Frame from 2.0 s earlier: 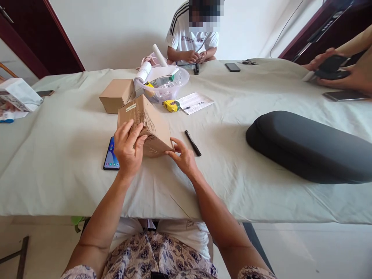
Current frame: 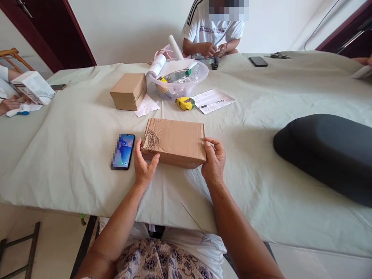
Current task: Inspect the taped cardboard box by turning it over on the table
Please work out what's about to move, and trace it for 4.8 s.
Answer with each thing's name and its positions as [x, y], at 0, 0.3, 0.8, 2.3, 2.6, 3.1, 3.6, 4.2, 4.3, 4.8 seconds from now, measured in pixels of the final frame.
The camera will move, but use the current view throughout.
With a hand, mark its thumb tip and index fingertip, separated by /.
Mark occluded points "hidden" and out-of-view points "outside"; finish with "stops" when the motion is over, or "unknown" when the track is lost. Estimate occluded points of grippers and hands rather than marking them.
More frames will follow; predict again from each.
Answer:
taped cardboard box with scribbles: [174, 143] [175, 142] [173, 137] [176, 130] [175, 122] [190, 123] [188, 124] [177, 134] [177, 133] [174, 131]
left hand: [158, 153]/[141, 139] [162, 155]/[144, 139] [169, 149]/[149, 141] [160, 143]/[144, 134] [158, 143]/[144, 132] [155, 145]/[155, 137] [159, 150]/[156, 135] [155, 160]/[156, 134] [156, 159]/[155, 134] [149, 150]/[154, 137]
right hand: [206, 141]/[204, 142] [205, 141]/[204, 140] [178, 150]/[196, 137] [183, 153]/[191, 145] [198, 145]/[206, 135] [207, 152]/[213, 137] [192, 152]/[206, 131] [193, 158]/[193, 137] [191, 158]/[192, 137] [177, 158]/[182, 135]

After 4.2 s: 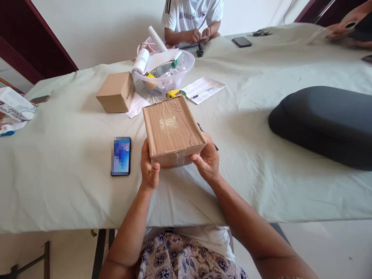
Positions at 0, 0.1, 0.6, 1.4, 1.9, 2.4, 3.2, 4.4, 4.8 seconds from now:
taped cardboard box with scribbles: [173, 132] [172, 131] [169, 128] [167, 126] [162, 125] [160, 119] [174, 130] [170, 126] [170, 128]
left hand: [154, 163]/[151, 136] [156, 162]/[150, 135] [146, 154]/[150, 138] [157, 153]/[148, 138] [161, 150]/[134, 128] [185, 135]/[172, 123] [145, 142]/[141, 137] [164, 148]/[135, 137] [155, 143]/[142, 141]
right hand: [193, 154]/[190, 131] [191, 155]/[188, 132] [177, 156]/[178, 131] [173, 157]/[177, 133] [172, 156]/[175, 132] [173, 155]/[176, 132] [201, 134]/[203, 122] [190, 140]/[200, 122] [190, 141]/[199, 132]

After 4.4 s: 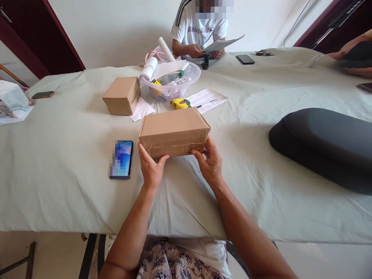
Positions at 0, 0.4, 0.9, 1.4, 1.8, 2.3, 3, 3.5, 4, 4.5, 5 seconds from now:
taped cardboard box with scribbles: [174, 133] [173, 135] [171, 139] [174, 144] [175, 137] [171, 136] [173, 133] [169, 132] [189, 147] [182, 147] [182, 148]
left hand: [165, 155]/[138, 141] [157, 148]/[144, 146] [143, 149]/[139, 148] [140, 145]/[136, 138] [160, 156]/[154, 134] [160, 157]/[150, 139] [144, 150]/[151, 139] [139, 145]/[152, 135] [150, 144]/[144, 138] [148, 155]/[149, 135] [176, 157]/[146, 139]
right hand: [192, 149]/[203, 132] [193, 150]/[201, 142] [206, 151]/[205, 138] [201, 167]/[214, 129] [191, 155]/[205, 142] [199, 151]/[196, 144] [172, 176]/[190, 139] [185, 163]/[196, 139] [219, 146]/[223, 131] [200, 152]/[215, 139] [187, 158]/[210, 149]

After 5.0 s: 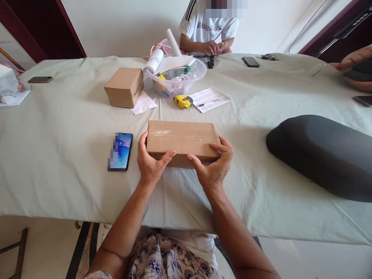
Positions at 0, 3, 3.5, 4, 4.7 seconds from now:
taped cardboard box with scribbles: [183, 143] [169, 139] [166, 133] [169, 128] [185, 126]
left hand: [177, 151]/[147, 132] [144, 142]/[131, 130] [134, 139]/[125, 131] [145, 140]/[125, 127] [163, 148]/[148, 129]
right hand: [187, 154]/[211, 146] [206, 141]/[198, 136] [211, 160]/[200, 127] [211, 144]/[199, 129] [222, 136]/[202, 136]

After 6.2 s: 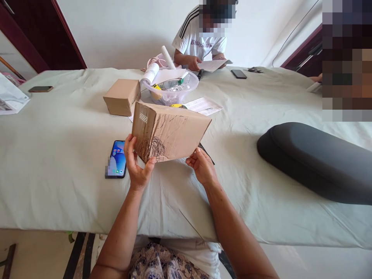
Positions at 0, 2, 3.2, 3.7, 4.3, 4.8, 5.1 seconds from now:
taped cardboard box with scribbles: [170, 133] [198, 157] [171, 133] [167, 133] [171, 136] [178, 142] [178, 142]
left hand: [154, 158]/[135, 137] [189, 191]/[183, 173] [158, 157]/[141, 138] [155, 153]/[144, 137] [158, 155]/[142, 136] [160, 154]/[146, 131] [159, 149]/[158, 135]
right hand: [196, 146]/[189, 150] [241, 169]/[216, 145] [197, 148]/[191, 152] [191, 150]/[186, 154] [192, 151]/[186, 159] [200, 159]/[188, 142] [196, 158]/[186, 143]

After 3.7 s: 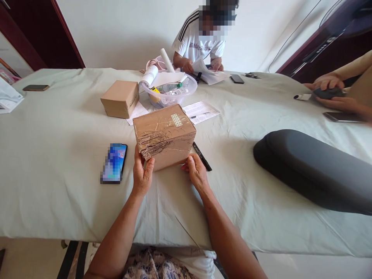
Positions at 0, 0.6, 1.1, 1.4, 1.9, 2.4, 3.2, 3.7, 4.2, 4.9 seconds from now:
taped cardboard box with scribbles: [164, 138] [169, 141] [175, 147] stops
black marker pen: [202, 157] [202, 157] [202, 157] [202, 157] [202, 157] [213, 155] [234, 152] [191, 193] [178, 211] [216, 155]
left hand: [152, 159]/[141, 141] [155, 161]/[139, 141] [157, 161]/[143, 137] [156, 156]/[155, 141] [157, 157]/[154, 142] [160, 159]/[152, 142] [164, 160]/[154, 144] [163, 160]/[152, 144] [166, 162]/[152, 144] [150, 164]/[141, 142]
right hand: [189, 155]/[183, 159] [189, 157]/[183, 164] [197, 166]/[185, 148] [194, 165]/[184, 148] [193, 163]/[184, 148] [201, 155]/[200, 149] [225, 160]/[236, 149] [187, 197]/[188, 194] [174, 210]/[173, 201] [209, 146]/[209, 145]

